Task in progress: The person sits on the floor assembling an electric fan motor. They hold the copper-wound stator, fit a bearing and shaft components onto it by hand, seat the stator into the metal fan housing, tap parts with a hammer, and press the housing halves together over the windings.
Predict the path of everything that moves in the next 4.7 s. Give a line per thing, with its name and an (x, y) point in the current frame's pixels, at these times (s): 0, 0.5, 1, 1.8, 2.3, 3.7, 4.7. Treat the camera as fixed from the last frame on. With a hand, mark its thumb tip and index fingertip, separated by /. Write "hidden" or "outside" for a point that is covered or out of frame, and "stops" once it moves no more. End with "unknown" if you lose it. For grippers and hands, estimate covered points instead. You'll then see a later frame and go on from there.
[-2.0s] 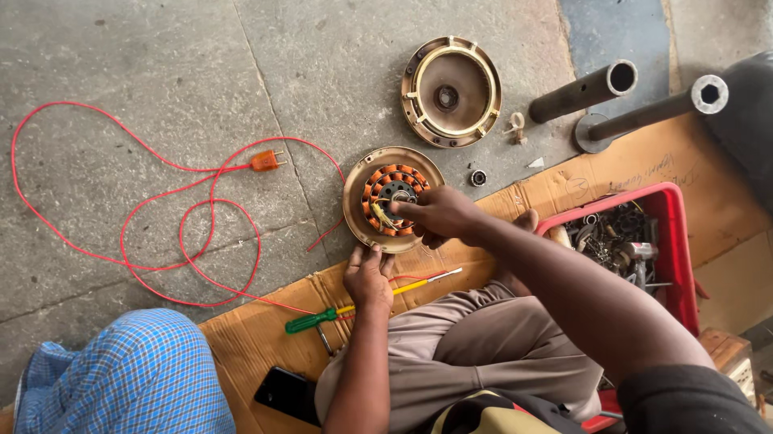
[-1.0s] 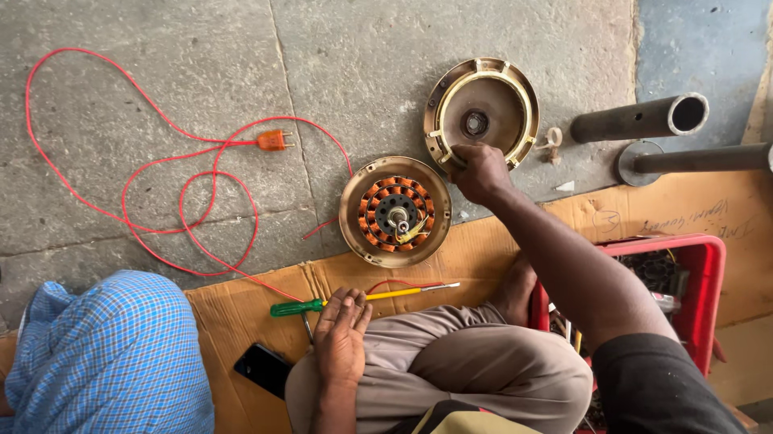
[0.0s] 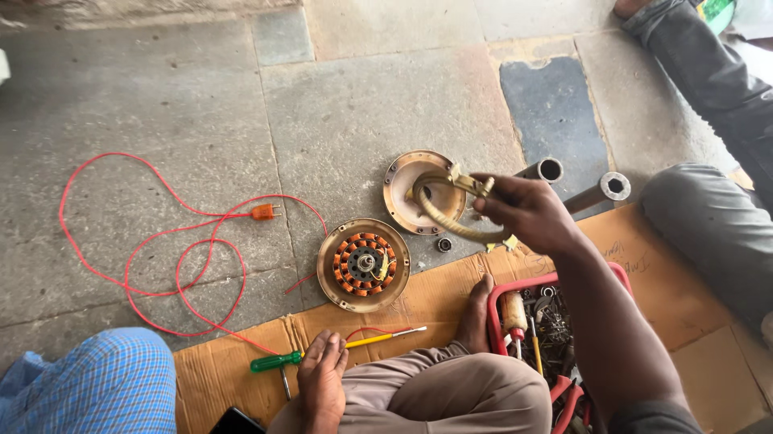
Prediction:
metal rotor ring with lugs: (465, 206) (423, 327) (384, 326) (370, 266) stops
left hand: (335, 333)/(331, 321) (388, 357)/(377, 344) (360, 360)/(350, 347) (342, 285)/(333, 278) (341, 292)/(333, 284) (341, 292)/(337, 284) (338, 292)/(341, 286)
right hand: (480, 205)/(473, 183) (469, 296)/(441, 276) (429, 323)/(420, 311) (406, 266)/(401, 251) (403, 265)/(401, 245) (406, 261)/(405, 243) (415, 253)/(410, 245)

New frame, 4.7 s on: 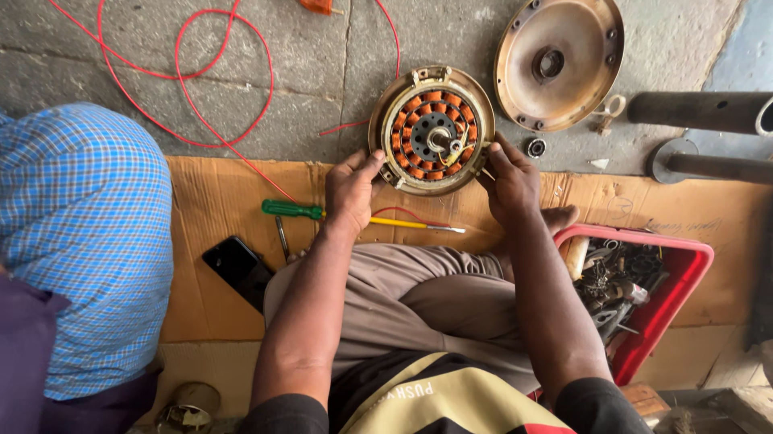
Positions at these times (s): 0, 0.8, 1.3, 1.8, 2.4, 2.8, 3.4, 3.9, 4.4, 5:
copper-wound stator with shaft: (434, 135) (434, 135) (434, 135) (434, 135) (434, 135) (434, 135) (433, 144) (427, 149) (425, 154) (423, 145)
left hand: (381, 148)/(386, 141) (382, 151)/(385, 139) (385, 146)/(384, 133) (402, 179)/(395, 168) (406, 179)/(392, 177) (408, 176)/(391, 174) (392, 124)/(367, 119) (394, 109)/(386, 108) (395, 121)/(388, 115) (377, 172)/(346, 108)
right hand: (493, 137)/(487, 122) (492, 133)/(490, 123) (487, 129)/(487, 121) (440, 185)/(444, 172) (420, 185)/(421, 175) (417, 182)/(422, 171) (494, 109)/(504, 96) (468, 121)/(463, 122) (466, 129)/(460, 132) (554, 191)/(550, 181)

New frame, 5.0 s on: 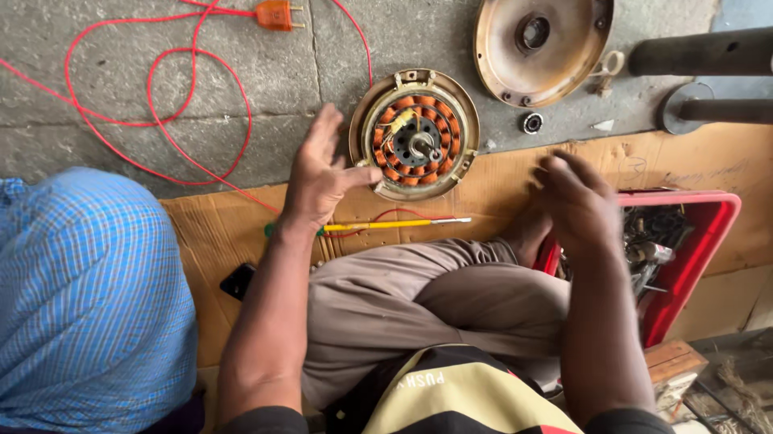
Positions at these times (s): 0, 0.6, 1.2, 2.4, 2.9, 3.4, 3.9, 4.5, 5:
brass-coloured fan housing base: (414, 134) (414, 134) (414, 134) (414, 134) (414, 134) (414, 134) (419, 136) (422, 138) (419, 160)
metal rotor ring with lugs: (417, 140) (417, 140) (417, 140) (417, 140) (417, 140) (417, 140) (421, 140) (423, 141) (420, 158)
oil bottle with red cap: (583, 226) (579, 224) (670, 197) (654, 125) (661, 112) stops
left hand: (375, 174)/(333, 112) (369, 204)/(350, 183) (414, 147)/(400, 109) (408, 185)/(380, 145) (415, 174)/(387, 141) (401, 171)/(357, 124) (431, 172)/(361, 112) (326, 155)/(309, 123) (352, 189)/(337, 170)
right hand: (560, 163)/(555, 151) (563, 220)/(583, 212) (676, 209)/(658, 198) (662, 118)/(623, 128) (696, 135)/(643, 141) (499, 157)/(498, 145) (473, 145)/(465, 141) (462, 151)/(461, 140) (480, 147)/(479, 134)

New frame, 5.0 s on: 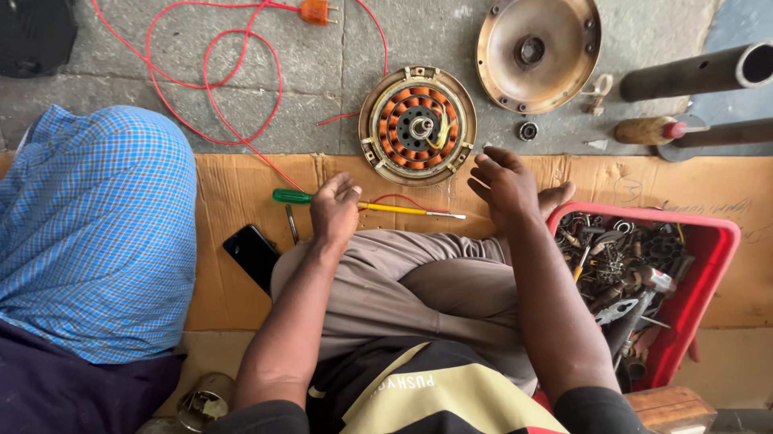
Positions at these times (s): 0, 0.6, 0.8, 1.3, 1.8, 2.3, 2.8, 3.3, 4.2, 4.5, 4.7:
round cream fan housing cover: (537, 49) (537, 49) (537, 49) outside (542, 57) (581, 93) (468, 149) (431, 107) (428, 116) (426, 118) (421, 129)
left hand: (359, 180)/(348, 163) (339, 189)/(332, 172) (312, 238)/(308, 222) (324, 248)/(316, 238) (323, 241)/(316, 232) (334, 207)/(327, 192) (413, 160)/(408, 124) (353, 120)/(355, 79) (374, 125)/(368, 105) (373, 133)/(375, 115) (374, 141)/(379, 127)
right hand: (481, 155)/(483, 148) (539, 163)/(528, 169) (508, 139)/(515, 139) (563, 43)/(560, 37) (550, 70)/(555, 60) (644, 124)/(609, 88) (549, 137)/(538, 112) (519, 132)/(516, 82) (489, 134)/(491, 97) (484, 149)/(490, 97) (477, 152)/(489, 105)

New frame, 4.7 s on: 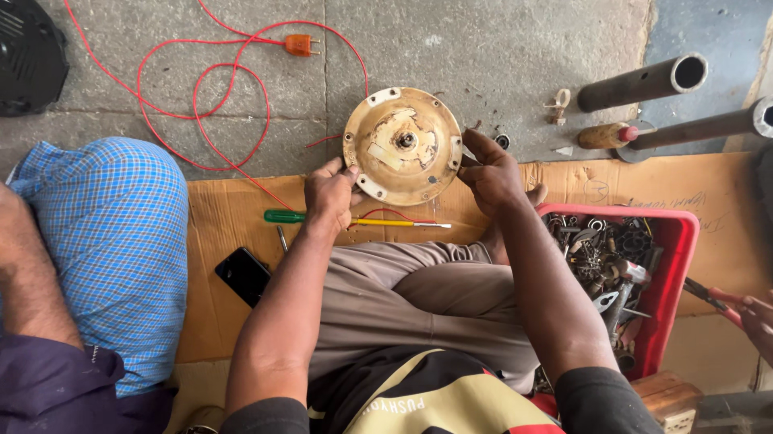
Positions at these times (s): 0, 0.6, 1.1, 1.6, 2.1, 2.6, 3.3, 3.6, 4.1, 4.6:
round cream fan housing cover: (402, 145) (398, 144) (397, 148) (398, 148) (400, 150) (400, 151) (403, 154) (408, 163) (409, 175) (412, 181)
left hand: (359, 160)/(362, 147) (375, 182)/(373, 173) (376, 188)/(374, 181) (354, 170)/(357, 170) (357, 170)/(360, 175) (361, 175)/(361, 176) (351, 142)/(345, 153) (354, 107)/(361, 141) (356, 132)/(361, 156) (360, 137)/(362, 173)
right hand: (456, 164)/(462, 121) (442, 144)/(448, 104) (441, 142)/(443, 105) (444, 137)/(448, 112) (443, 125)/(448, 112) (445, 122)/(448, 108) (449, 103)/(449, 110) (455, 98)/(447, 131) (459, 119)/(456, 157) (468, 133)/(457, 165)

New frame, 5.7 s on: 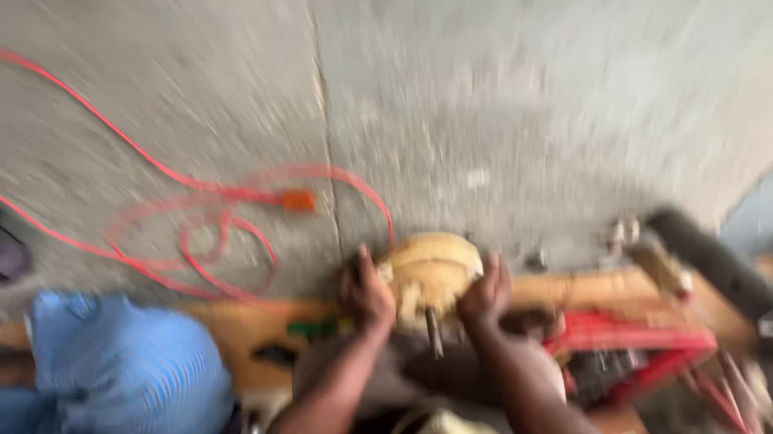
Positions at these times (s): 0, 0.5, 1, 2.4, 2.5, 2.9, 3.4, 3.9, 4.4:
ball-peen hammer: (629, 356) (629, 356) (629, 356) (655, 404) (659, 399) (483, 260) (462, 257) (473, 263) (448, 255)
left hand: (365, 252)/(365, 256) (360, 225)/(361, 229) (355, 238)/(355, 237) (421, 268)/(406, 231) (422, 270)/(407, 232) (430, 277)/(414, 235) (436, 282)/(421, 242) (438, 280)/(414, 239) (434, 274)/(393, 234)
right hand: (501, 254)/(487, 238) (503, 226)/(484, 224) (525, 277)/(516, 250) (649, 404)/(650, 392) (673, 399)/(660, 383) (505, 322)/(511, 291) (478, 317)/(485, 287) (485, 319)/(489, 288) (475, 311)/(481, 282)

